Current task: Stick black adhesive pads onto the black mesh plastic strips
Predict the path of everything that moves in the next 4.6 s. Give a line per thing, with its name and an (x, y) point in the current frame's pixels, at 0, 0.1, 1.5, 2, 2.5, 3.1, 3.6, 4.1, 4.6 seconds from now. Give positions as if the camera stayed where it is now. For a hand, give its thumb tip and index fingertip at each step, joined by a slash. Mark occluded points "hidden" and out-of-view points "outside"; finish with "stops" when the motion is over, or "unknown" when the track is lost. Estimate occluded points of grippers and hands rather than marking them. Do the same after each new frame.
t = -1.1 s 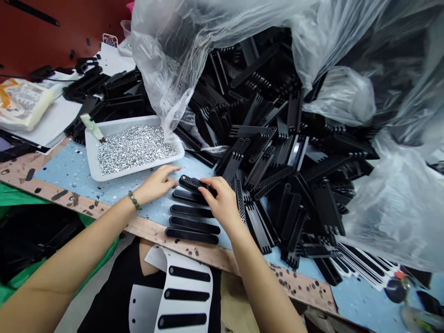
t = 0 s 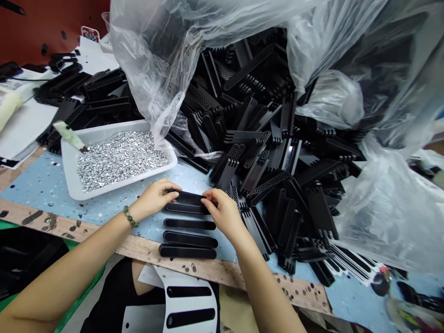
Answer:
bunch of black mesh plastic strips: (189, 230) (189, 230) (199, 232) (205, 212) (183, 226) (191, 219) stops
black mesh plastic strip: (187, 197) (188, 197) (201, 212) hidden hidden hidden hidden hidden hidden
black mesh plastic strip: hidden hidden hidden hidden (179, 252) (179, 252) (166, 236) (162, 238) (175, 243)
white backing sheet with black pads: (185, 301) (185, 301) (185, 301) (185, 301) (169, 330) (160, 328) (166, 331) stops
black adhesive pad: (189, 291) (189, 291) (189, 291) (189, 291) (189, 291) (216, 286) (167, 231) (164, 234) (176, 241)
left hand: (180, 193)/(183, 192) (180, 194)/(183, 193) (189, 247)/(204, 203) (217, 247)/(209, 198) (144, 316)/(145, 296) (154, 313)/(155, 313) (157, 238)/(160, 226) (158, 239)/(159, 232) (162, 243)/(162, 238)
right hand: (205, 199)/(202, 198) (205, 199)/(202, 199) (230, 216)/(220, 208) (184, 252)/(217, 198) (187, 268)/(189, 229) (213, 285)/(205, 268) (167, 240)/(162, 234) (162, 242)/(160, 237) (193, 247)/(190, 243)

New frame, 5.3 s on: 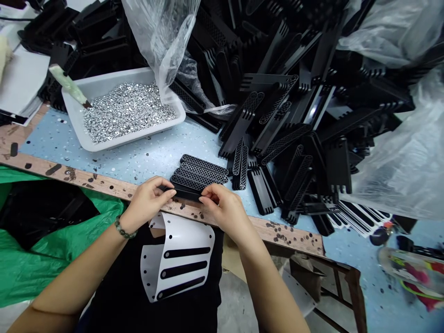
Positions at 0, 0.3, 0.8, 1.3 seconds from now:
left hand: (177, 191)/(173, 188) (177, 190)/(173, 188) (166, 240)/(161, 225) (170, 253)/(174, 257)
right hand: (203, 197)/(202, 198) (203, 195)/(202, 197) (207, 216)/(205, 209) (188, 250)/(178, 242)

